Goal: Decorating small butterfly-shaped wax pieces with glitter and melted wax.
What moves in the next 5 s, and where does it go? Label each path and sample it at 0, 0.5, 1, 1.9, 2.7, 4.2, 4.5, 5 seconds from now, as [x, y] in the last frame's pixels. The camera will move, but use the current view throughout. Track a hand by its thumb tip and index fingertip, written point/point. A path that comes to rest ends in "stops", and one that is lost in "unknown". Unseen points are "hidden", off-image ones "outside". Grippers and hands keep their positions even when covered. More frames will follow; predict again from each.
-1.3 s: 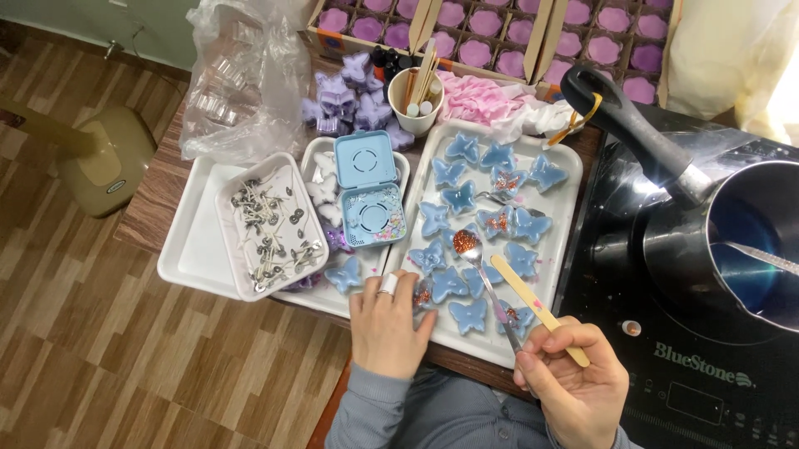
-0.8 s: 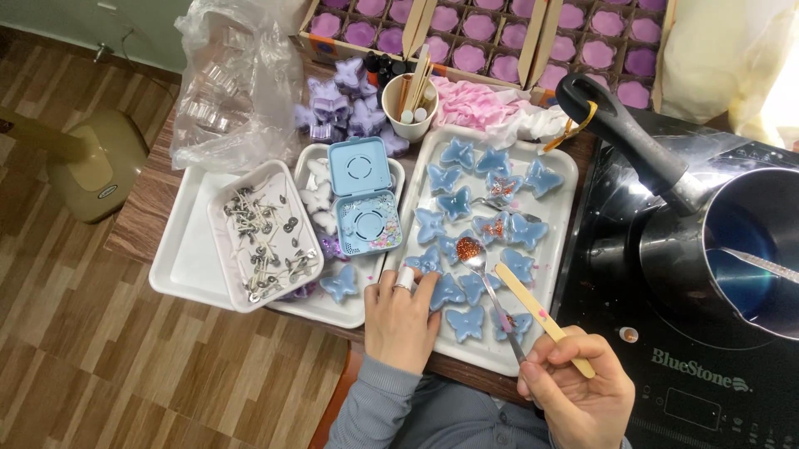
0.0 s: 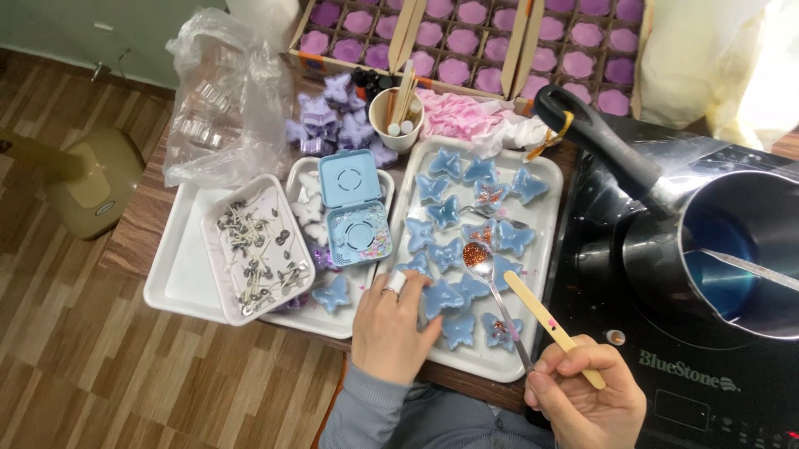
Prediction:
metal spoon with orange glitter: [502, 309] [590, 315] [626, 332] [632, 337] [618, 337] [605, 341] [605, 338] [602, 334]
wooden craft stick: [554, 329] [647, 341] [686, 358] [677, 365] [683, 354] [641, 346] stops
blue wax butterfly: [441, 298] [556, 296] [594, 291] [597, 264] stops
left hand: [437, 320]/[426, 282] [549, 326]/[536, 276] [589, 323]/[577, 274] [641, 372]/[643, 375] [627, 367]/[627, 380] [610, 366]/[611, 383] [610, 362]/[611, 381] [606, 358]/[607, 376]
right hand: [539, 371]/[559, 363] [622, 380]/[651, 374] [660, 398]/[695, 391] [648, 400]/[680, 393] [701, 391]/[682, 376] [680, 370]/[669, 353] stops

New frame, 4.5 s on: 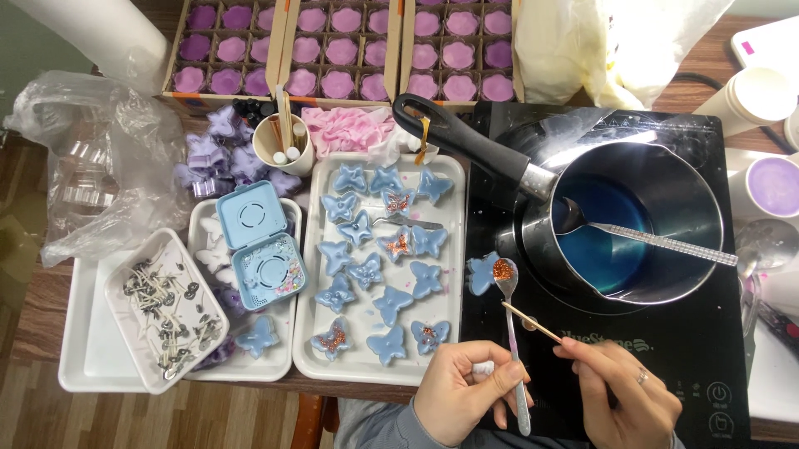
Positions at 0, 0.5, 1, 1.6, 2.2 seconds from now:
wooden craft stick: [552, 335] [551, 335] [544, 340] [546, 353] [549, 351]

